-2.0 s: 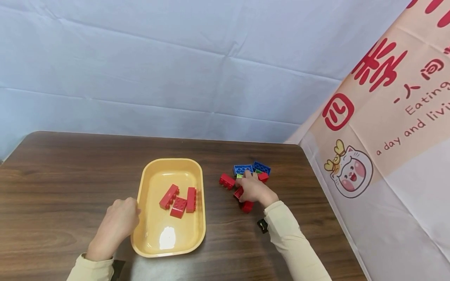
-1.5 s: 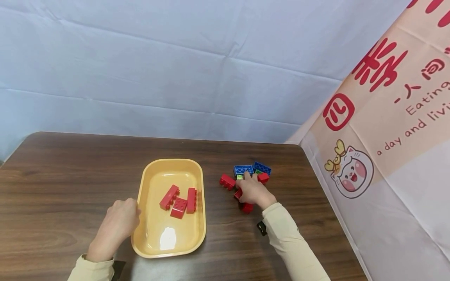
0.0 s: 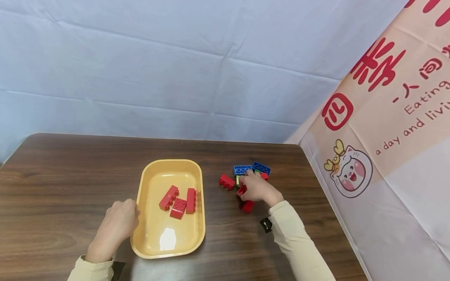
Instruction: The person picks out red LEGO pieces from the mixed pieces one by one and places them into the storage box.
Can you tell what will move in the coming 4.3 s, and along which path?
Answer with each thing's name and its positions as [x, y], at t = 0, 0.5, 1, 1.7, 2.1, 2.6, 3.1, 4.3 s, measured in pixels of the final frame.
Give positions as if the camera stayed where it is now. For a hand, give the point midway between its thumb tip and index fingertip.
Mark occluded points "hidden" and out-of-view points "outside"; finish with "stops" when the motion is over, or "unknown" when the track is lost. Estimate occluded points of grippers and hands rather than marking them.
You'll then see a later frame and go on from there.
red LEGO brick: [242, 190] [247, 186] [251, 181] [253, 179] [253, 179] [248, 178] [237, 177] [202, 187]
right hand: [245, 193] [248, 189] [253, 183] [255, 182] [255, 182] [251, 181] [239, 181] [205, 191]

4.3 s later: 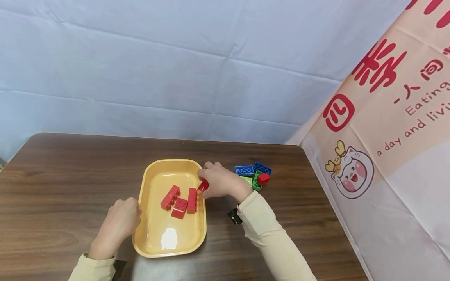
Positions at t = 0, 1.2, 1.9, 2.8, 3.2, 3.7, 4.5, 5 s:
red LEGO brick: [203, 187] [181, 201] stops
right hand: [206, 191] [200, 194] [204, 192] [214, 188] [222, 187] [235, 186] [247, 196] [249, 203]

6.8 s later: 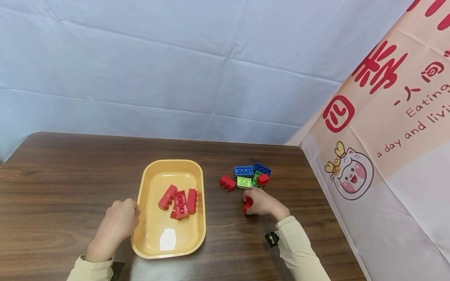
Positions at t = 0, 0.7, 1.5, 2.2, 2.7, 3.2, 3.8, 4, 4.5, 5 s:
red LEGO brick: [247, 205] [248, 204] [248, 197] [252, 187] [253, 183] [252, 182] [240, 181] [233, 181] [215, 184] [191, 197]
right hand: [251, 208] [251, 207] [251, 199] [254, 189] [255, 185] [255, 184] [244, 183] [235, 183] [217, 187] [195, 198]

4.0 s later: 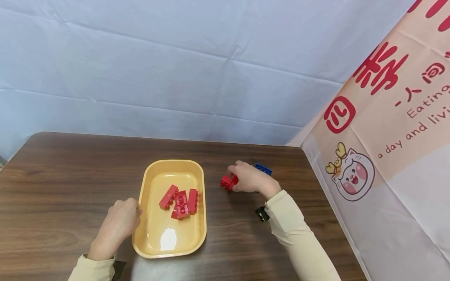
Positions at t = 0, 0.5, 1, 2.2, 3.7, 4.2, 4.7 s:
red LEGO brick: [233, 181] [216, 185] [192, 197] [188, 223] stops
right hand: [236, 183] [218, 187] [196, 198] [196, 202] [227, 183] stops

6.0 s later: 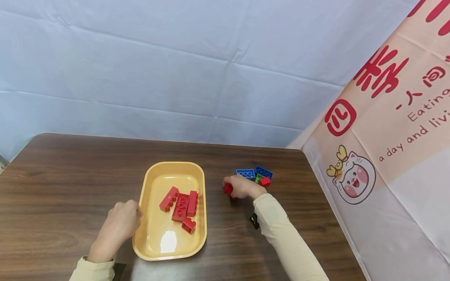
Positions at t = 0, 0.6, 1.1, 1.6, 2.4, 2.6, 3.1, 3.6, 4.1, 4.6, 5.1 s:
red LEGO brick: [228, 189] [230, 188] [234, 184] [240, 180] [242, 176] [242, 176] [236, 175] [224, 178] [203, 184] [193, 189] [193, 190]
right hand: [233, 192] [235, 190] [239, 186] [244, 183] [247, 179] [248, 179] [242, 178] [229, 181] [208, 188] [197, 193] [200, 193]

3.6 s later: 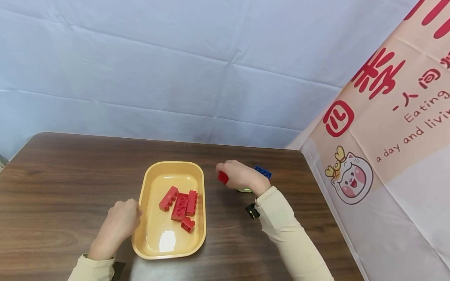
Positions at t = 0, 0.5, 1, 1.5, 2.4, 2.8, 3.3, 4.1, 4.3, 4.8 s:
red LEGO brick: [223, 177] [202, 183] [192, 189] [193, 189] [181, 178] stops
right hand: [228, 180] [207, 188] [197, 192] [199, 192] [209, 188] [222, 185] [244, 182] [263, 181] stops

